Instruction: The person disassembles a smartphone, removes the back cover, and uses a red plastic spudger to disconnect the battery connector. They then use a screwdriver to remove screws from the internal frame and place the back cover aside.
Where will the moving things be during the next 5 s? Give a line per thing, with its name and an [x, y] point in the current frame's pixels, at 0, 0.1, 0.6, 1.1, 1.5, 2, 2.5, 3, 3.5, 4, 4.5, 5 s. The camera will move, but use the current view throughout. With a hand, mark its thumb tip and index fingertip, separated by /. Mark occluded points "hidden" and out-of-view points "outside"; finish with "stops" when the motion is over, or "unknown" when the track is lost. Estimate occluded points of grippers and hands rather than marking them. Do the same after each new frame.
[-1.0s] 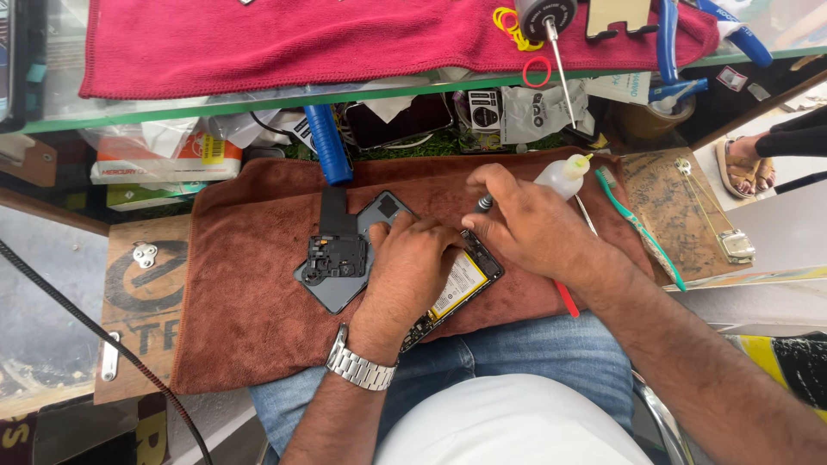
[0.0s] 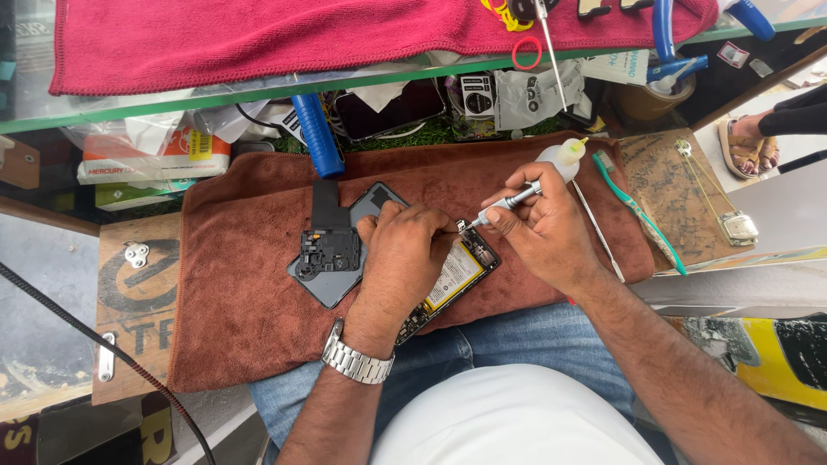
silver precision screwdriver: [507, 204] [504, 205] [494, 217] [466, 224] [469, 212] [468, 210] [457, 215] [467, 209] [462, 217] [468, 223] [473, 228] [457, 276]
black internal phone cover with flap: [329, 236] [329, 236] [329, 236] [329, 236] [329, 236] [327, 238] [291, 193] [273, 160] [344, 190] [237, 253] [293, 256] [374, 261]
opened smartphone with exposed battery: [446, 284] [446, 284] [446, 284] [446, 284] [446, 284] [446, 284] [446, 284] [446, 284] [446, 284] [423, 284] [431, 293] [431, 293]
small white strip: hidden hidden hidden hidden hidden hidden hidden hidden hidden [231, 246] [288, 254] [387, 266]
left hand: [454, 239]/[450, 233] [455, 242]/[452, 234] [462, 266]/[467, 238] [417, 231]/[416, 219] [284, 232]/[260, 214] [301, 242]/[285, 216] [265, 217]/[254, 196] [227, 171]/[204, 150] [304, 159]/[335, 159] [185, 173]/[253, 195] [230, 167]/[330, 184] [325, 178]/[424, 209]
right hand: [494, 212]/[509, 185] [496, 220]/[505, 186] [483, 234]/[488, 210] [477, 231]/[459, 201] [468, 215]/[484, 179] [472, 223]/[481, 187] [464, 227]/[449, 190] [465, 224]/[470, 180] [467, 229]/[457, 192] [453, 298]/[430, 221] [464, 238]/[479, 196] [425, 271]/[432, 253]

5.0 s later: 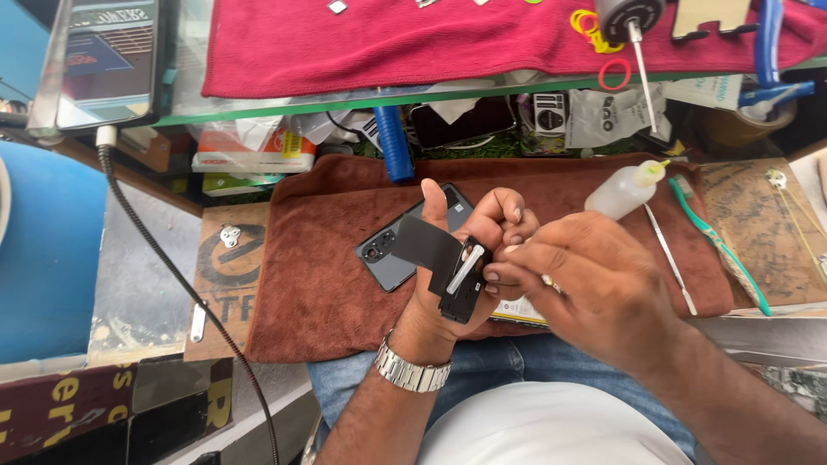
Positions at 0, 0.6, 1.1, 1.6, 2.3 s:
silver precision screwdriver: [550, 282] [589, 252] [546, 249] stops
black internal phone cover with flap: [446, 265] [429, 257] [525, 286] [590, 330] [471, 290]
small white strip: [465, 269] [557, 220] [569, 226] stops
left hand: [416, 181]/[508, 219] [394, 176]/[484, 210] [496, 219]/[476, 232] [593, 291]/[570, 249] [104, 212]/[175, 175]
right hand: [503, 278]/[515, 261] [561, 235]/[573, 228] [563, 247]/[514, 260] [583, 292]/[521, 272] [480, 322]/[458, 281]

